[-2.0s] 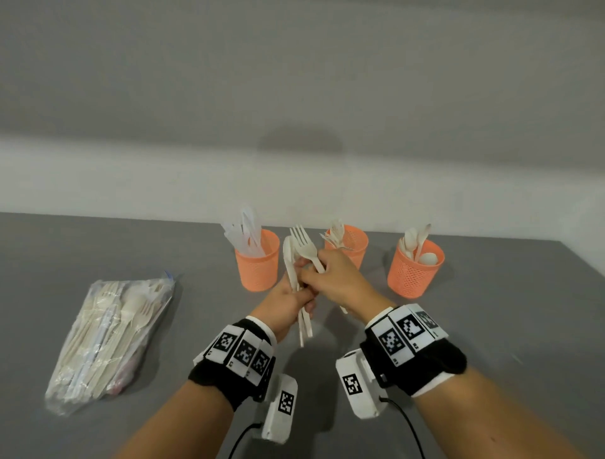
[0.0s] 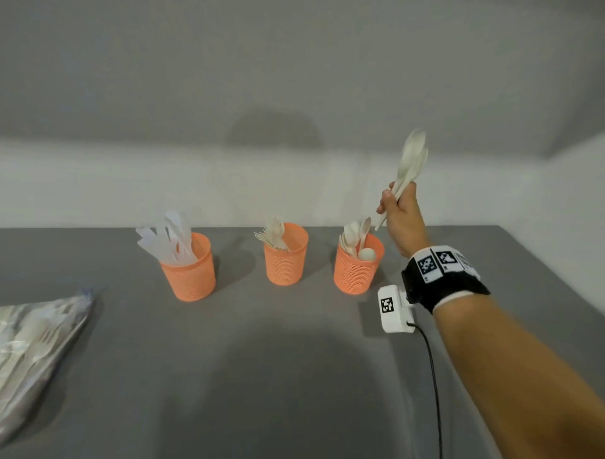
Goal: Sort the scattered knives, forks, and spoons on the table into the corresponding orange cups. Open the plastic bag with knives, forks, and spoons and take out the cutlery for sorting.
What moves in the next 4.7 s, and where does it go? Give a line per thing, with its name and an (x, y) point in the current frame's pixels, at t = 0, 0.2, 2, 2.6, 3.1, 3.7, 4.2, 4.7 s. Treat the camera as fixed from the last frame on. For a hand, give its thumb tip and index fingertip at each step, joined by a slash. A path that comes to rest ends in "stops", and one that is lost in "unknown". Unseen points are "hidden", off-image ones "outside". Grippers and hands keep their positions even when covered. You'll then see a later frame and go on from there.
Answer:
clear zip bag of cutlery: (33, 355) (33, 355) (79, 328) (244, 375) (244, 367) (241, 381) (240, 369) (233, 335)

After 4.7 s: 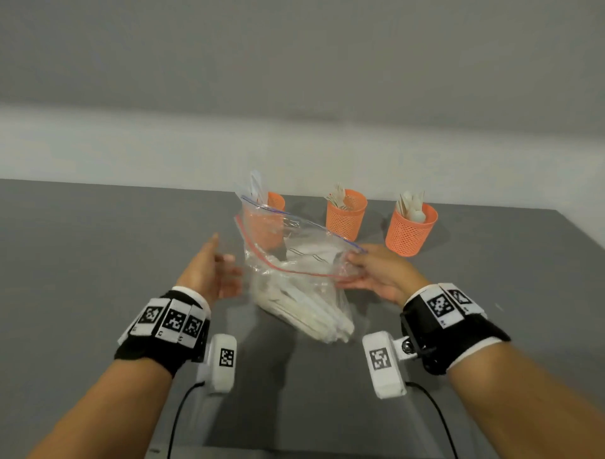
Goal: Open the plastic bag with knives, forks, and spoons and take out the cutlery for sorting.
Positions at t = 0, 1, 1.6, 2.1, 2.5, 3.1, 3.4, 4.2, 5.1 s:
clear zip bag of cutlery: (298, 279) (301, 295) (310, 295) (293, 287) (294, 286) (292, 294) (293, 299) stops
bunch of white plastic cutlery: hidden hidden hidden hidden hidden (292, 276) (303, 273) (294, 227) (237, 231)
white plastic knife: hidden hidden hidden hidden hidden hidden hidden (276, 221) (225, 203)
left hand: (221, 238)/(238, 258) (245, 284)/(256, 281) (262, 281)/(275, 283) (265, 310)/(265, 254) (267, 307)/(267, 258) (260, 301)/(265, 258) (255, 296)/(258, 259) (274, 227)/(270, 226) (247, 207)/(264, 210)
right hand: (343, 256)/(335, 255) (354, 300)/(344, 300) (356, 271)/(354, 261) (306, 308)/(309, 268) (306, 291)/(314, 282) (298, 299)/(297, 275) (302, 302)/(300, 287) (266, 255)/(267, 247) (242, 221)/(247, 217)

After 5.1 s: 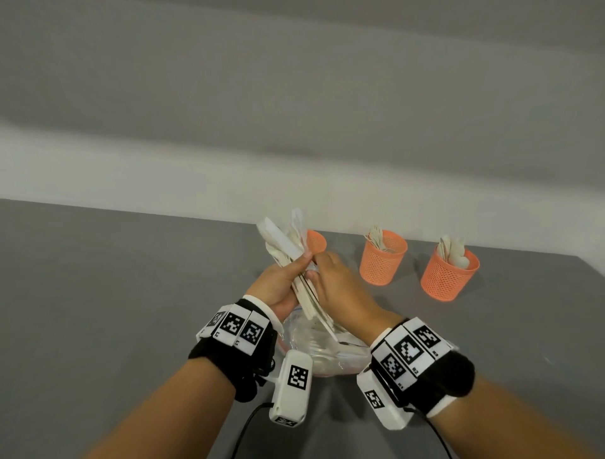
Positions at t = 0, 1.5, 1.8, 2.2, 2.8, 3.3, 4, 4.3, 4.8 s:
bunch of white plastic cutlery: (298, 274) (268, 238) (270, 235) (279, 238) (288, 241) (286, 228) (324, 242) (315, 242) (330, 239)
white plastic knife: (286, 245) (304, 231) hidden hidden hidden hidden hidden hidden hidden
white plastic knife: hidden hidden hidden (337, 275) (325, 203) hidden hidden hidden hidden
left hand: (310, 251)/(322, 253) (276, 224)/(275, 223) (271, 217)/(272, 218) (279, 219)/(287, 219) (302, 224)/(302, 226) (303, 222)/(302, 220) (344, 228)/(341, 238) (325, 223)/(335, 229) (340, 226)/(350, 224)
right hand: (306, 266)/(307, 260) (313, 240)/(307, 235) (319, 264)/(305, 253) (328, 269)/(312, 262) (326, 212)/(321, 210) (303, 269)/(291, 227) (321, 255)/(318, 268) (330, 240)/(334, 238) (336, 243)/(337, 248)

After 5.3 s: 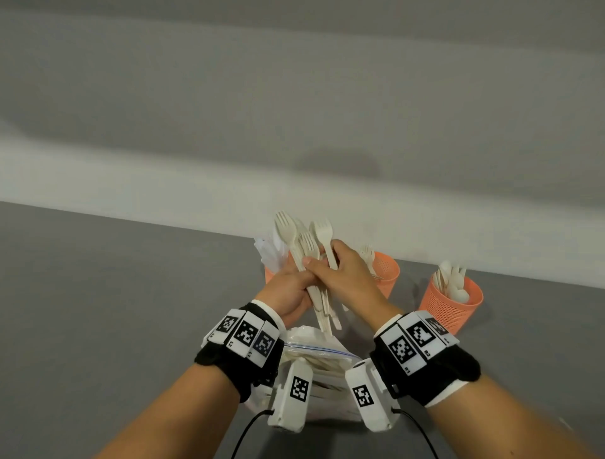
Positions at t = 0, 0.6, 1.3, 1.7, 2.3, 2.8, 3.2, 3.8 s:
bunch of white plastic cutlery: (307, 270) (309, 270) (310, 265) (311, 266) (322, 264) (325, 260) (331, 259) (329, 267)
bunch of white plastic forks: (330, 254) (338, 256) (336, 264) (341, 267) (343, 257) (344, 252) (352, 254) (383, 227)
left hand: (325, 275)/(336, 249) (321, 279)/(337, 252) (321, 262)/(325, 248) (324, 261)/(329, 251) (329, 269)/(332, 251) (346, 280)/(340, 255) (354, 277)/(342, 242) (355, 289)/(343, 251)
right hand: (306, 254)/(314, 256) (314, 261)/(320, 254) (325, 259)/(314, 251) (335, 250)/(323, 252) (308, 250)/(318, 246) (327, 253)/(333, 260) (328, 238)/(336, 251) (377, 203)/(372, 213)

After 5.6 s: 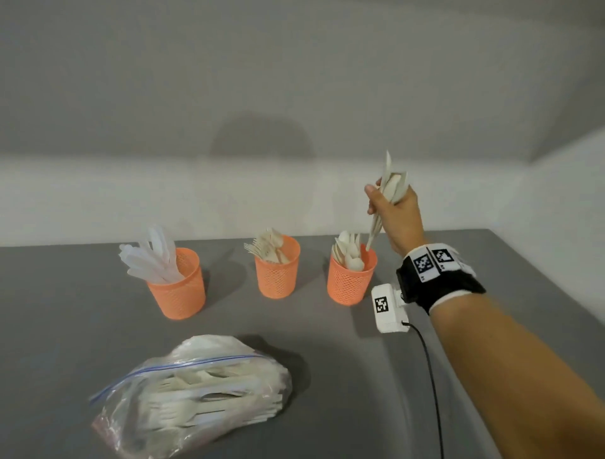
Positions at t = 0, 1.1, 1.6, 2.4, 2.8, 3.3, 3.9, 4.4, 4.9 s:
clear zip bag of cutlery: (194, 396) hidden (211, 378) (203, 387) (198, 388) (192, 382) (206, 378) (206, 390) (206, 390)
bunch of white plastic cutlery: hidden hidden hidden hidden (195, 372) (197, 362) (219, 319) (230, 286) (181, 311)
pair of white plastic knives: hidden hidden hidden hidden hidden hidden hidden (262, 263) (209, 269)

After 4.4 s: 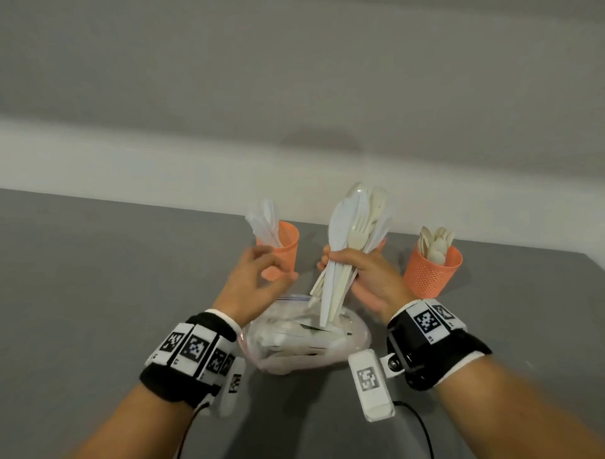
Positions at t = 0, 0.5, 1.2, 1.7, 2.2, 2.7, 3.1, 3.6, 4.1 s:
bunch of white plastic cutlery: (348, 251) (310, 262) (283, 251) (270, 247) (226, 230) (236, 225) (243, 219) (248, 218) (247, 222)
pair of white plastic knives: (376, 237) (333, 234) (304, 234) (299, 227) (316, 173) (265, 228) hidden hidden hidden
left hand: (298, 278)/(291, 274) (333, 282)/(338, 271) (305, 257)/(307, 247) (290, 251)/(298, 243) (247, 225)/(249, 228) (252, 217)/(258, 228) (256, 208)/(273, 216) (261, 212)/(273, 212) (248, 206)/(259, 205)
right hand: (328, 255)/(328, 245) (291, 271)/(289, 257) (301, 238)/(302, 246) (290, 227)/(279, 228) (312, 175)/(306, 166) (266, 214)/(262, 203) (254, 241)/(258, 232) (259, 233)/(254, 239) (267, 241)/(265, 248)

